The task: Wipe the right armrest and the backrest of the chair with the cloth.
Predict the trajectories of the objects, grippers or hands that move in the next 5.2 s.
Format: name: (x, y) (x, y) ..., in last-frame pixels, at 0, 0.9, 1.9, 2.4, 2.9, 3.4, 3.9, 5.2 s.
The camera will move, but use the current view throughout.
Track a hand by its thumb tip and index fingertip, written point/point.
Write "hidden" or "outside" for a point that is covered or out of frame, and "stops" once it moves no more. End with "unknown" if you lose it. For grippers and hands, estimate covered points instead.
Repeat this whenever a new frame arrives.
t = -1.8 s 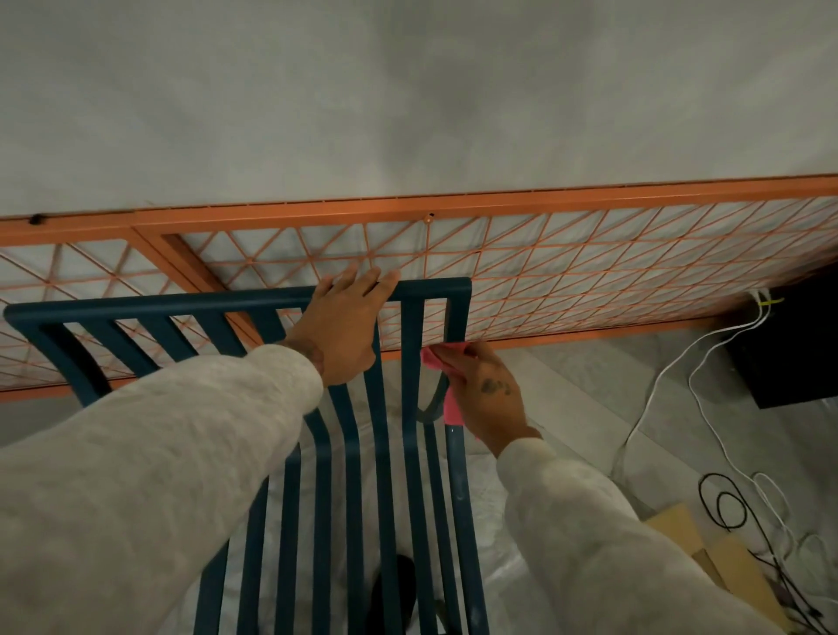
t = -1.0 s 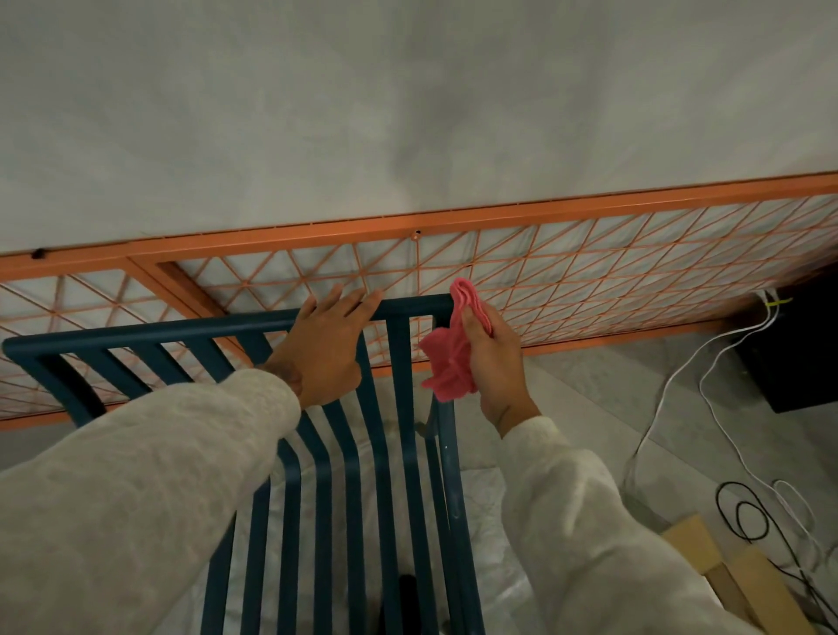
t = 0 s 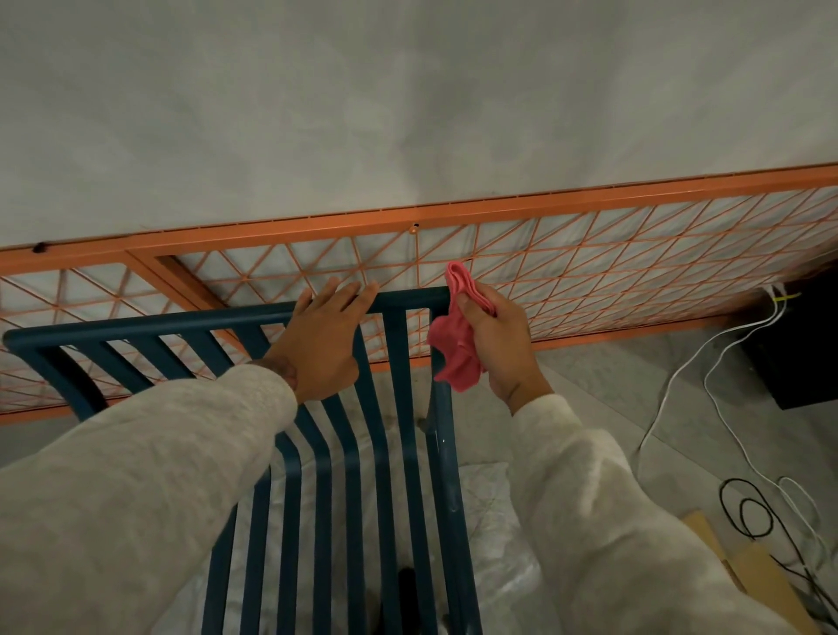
pink cloth: (458, 330) (442, 361) (440, 385) (440, 403) (440, 415) (440, 363) (446, 415) (467, 379)
left hand: (354, 356)/(371, 275) (353, 363)/(372, 276) (359, 362)/(372, 277) (373, 357)/(392, 297) (392, 451)/(409, 415) (401, 399)/(425, 375) (387, 472)/(406, 454) (386, 449)/(404, 428)
right hand: (461, 296)/(451, 282) (439, 360)/(428, 328) (450, 397)/(437, 377) (447, 412)/(429, 399) (447, 421)/(427, 412) (448, 376)/(423, 359) (453, 414)/(429, 400) (481, 368)/(466, 349)

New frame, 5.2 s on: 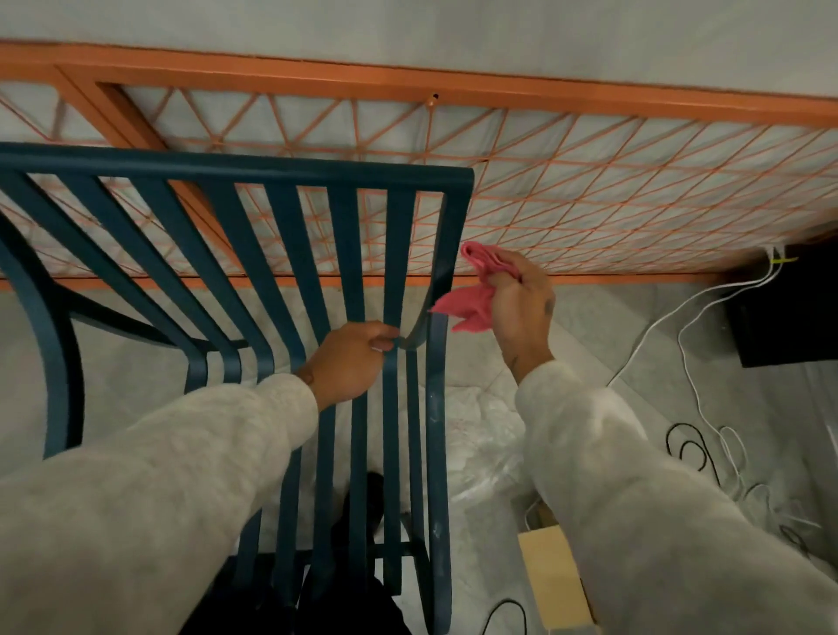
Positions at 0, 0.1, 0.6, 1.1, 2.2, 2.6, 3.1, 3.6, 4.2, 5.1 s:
pink cloth: (474, 288) (460, 317) (467, 465) (462, 486) (428, 411) (453, 515) (411, 462) (414, 463) (414, 492) (417, 491)
left hand: (374, 352)/(395, 334) (393, 353)/(408, 327) (407, 408)/(421, 392) (399, 447)/(425, 406) (411, 472)/(426, 464) (409, 491)/(429, 481) (370, 460)/(403, 464) (370, 464)/(417, 485) (375, 465)/(419, 489) (375, 492)/(420, 519)
right hand: (492, 278)/(479, 253) (468, 309)/(451, 289) (467, 446)/(450, 443) (462, 473)/(446, 470) (431, 403)/(415, 389) (445, 485)/(430, 471) (415, 481)/(411, 459) (425, 488)/(402, 468) (418, 517)/(396, 497) (432, 501)/(403, 500)

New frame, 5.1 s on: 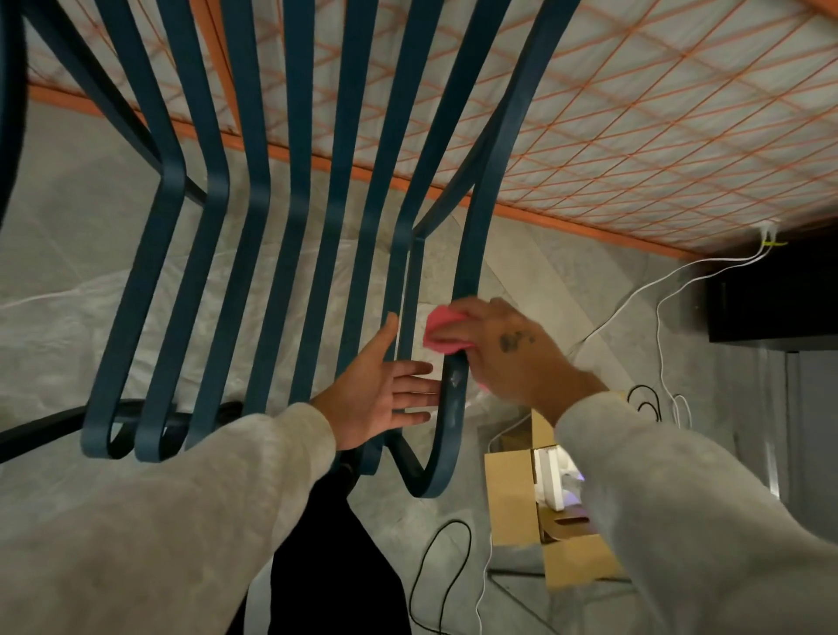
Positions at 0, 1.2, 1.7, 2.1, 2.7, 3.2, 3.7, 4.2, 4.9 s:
pink cloth: (445, 329) (487, 365) (480, 389) (464, 482) (467, 475) (458, 483) (462, 482) (466, 456) (451, 428)
left hand: (400, 315)/(433, 372) (423, 342)/(447, 394) (421, 347)/(448, 392) (415, 381)/(435, 429) (418, 380)/(433, 433) (420, 384)/(433, 439) (420, 383)/(432, 438) (417, 353)/(437, 400) (410, 342)/(436, 397)
right hand: (461, 340)/(426, 337) (483, 347)/(482, 331) (479, 372)/(471, 360) (461, 458)/(448, 435) (451, 472)/(462, 437) (435, 473)/(465, 451) (440, 477)/(459, 445) (457, 441)/(464, 419) (441, 441)/(447, 409)

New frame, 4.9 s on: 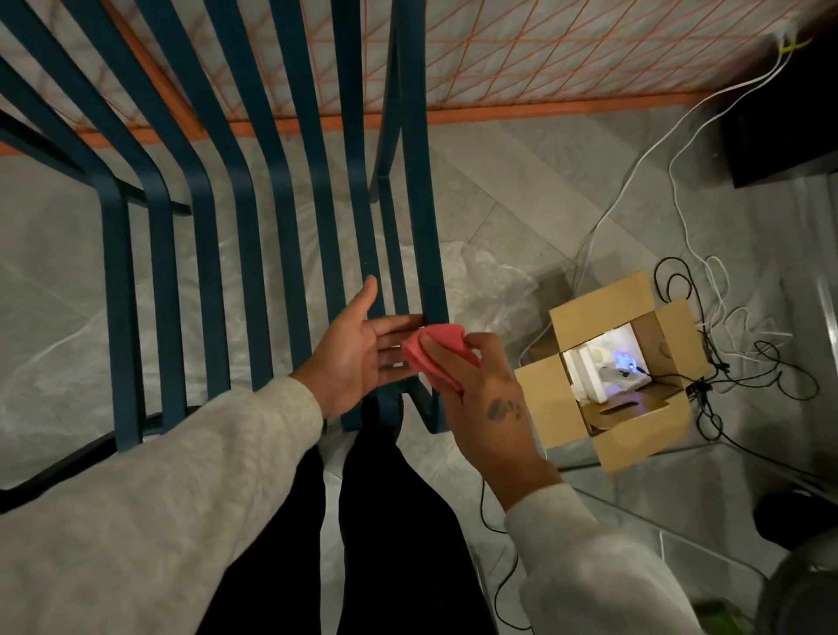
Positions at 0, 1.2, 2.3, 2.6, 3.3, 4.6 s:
pink cloth: (439, 352) (473, 375) (452, 425) (460, 409) (448, 409) (456, 385)
left hand: (374, 279)/(423, 326) (357, 309)/(382, 336) (437, 383)/(444, 379) (448, 385)/(447, 378) (439, 442)/(441, 419) (445, 380)/(442, 352)
right hand: (434, 367)/(429, 334) (430, 429)/(409, 395) (446, 422)/(455, 396) (445, 409)/(459, 377) (423, 428)/(430, 398) (443, 364)/(459, 351)

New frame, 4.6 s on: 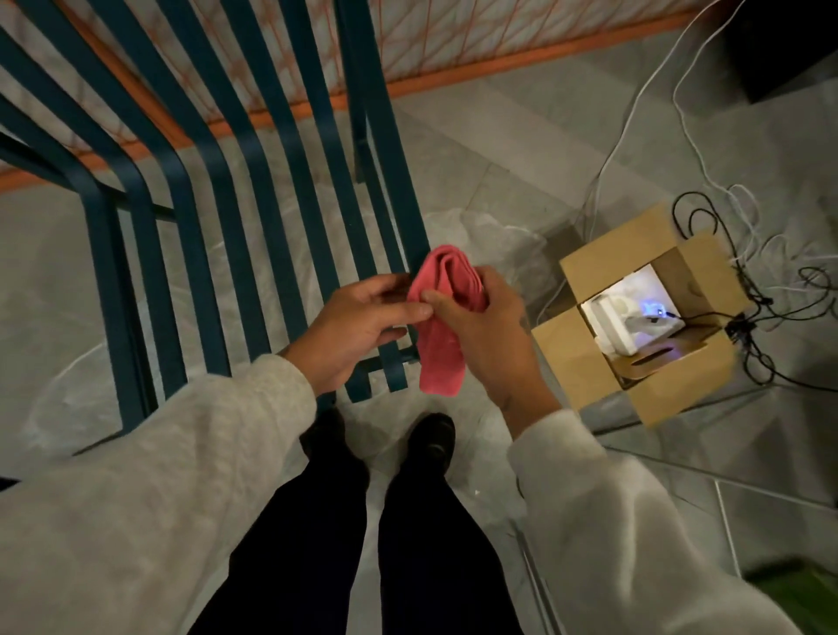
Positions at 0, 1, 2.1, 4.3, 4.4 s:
pink cloth: (444, 312) (416, 257) (404, 126) hidden (361, 248)
left hand: (430, 307)/(427, 283) (411, 246)/(408, 242) (351, 7)/(356, 49) (336, 248)/(347, 246) (340, 258)/(351, 258)
right hand: (425, 288)/(442, 275) (402, 209)/(416, 200) (405, 78)/(398, 84) unknown

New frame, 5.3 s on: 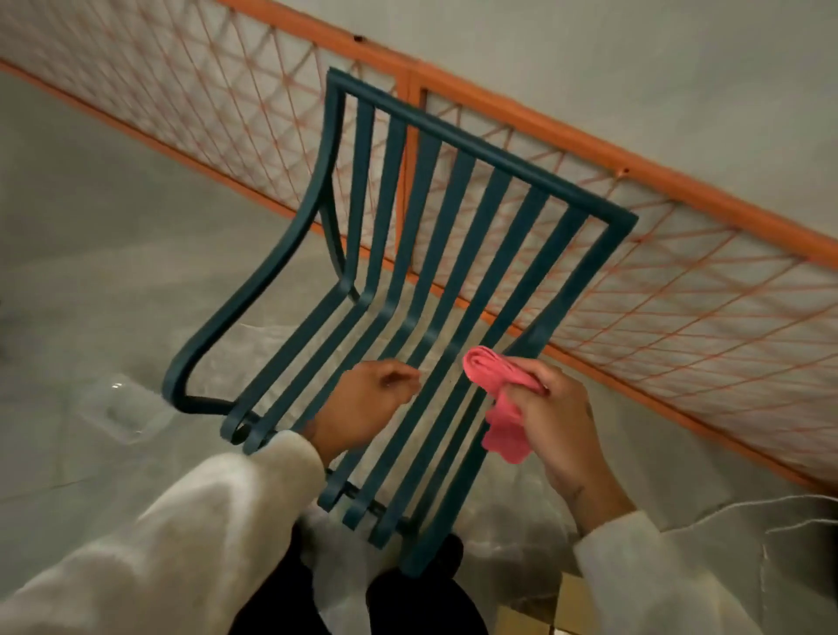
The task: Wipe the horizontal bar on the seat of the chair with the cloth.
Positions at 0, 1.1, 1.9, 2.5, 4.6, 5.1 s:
pink cloth: (501, 398) outside outside outside (305, 312) (290, 322)
left hand: (417, 383)/(423, 377) (103, 502)/(140, 481) outside outside/(2, 381) (305, 313)/(302, 314) (286, 320)/(289, 318)
right hand: (507, 385)/(496, 356) (227, 599)/(218, 538) outside/(66, 613) (17, 422)/(12, 394) (203, 323)/(241, 290) unknown

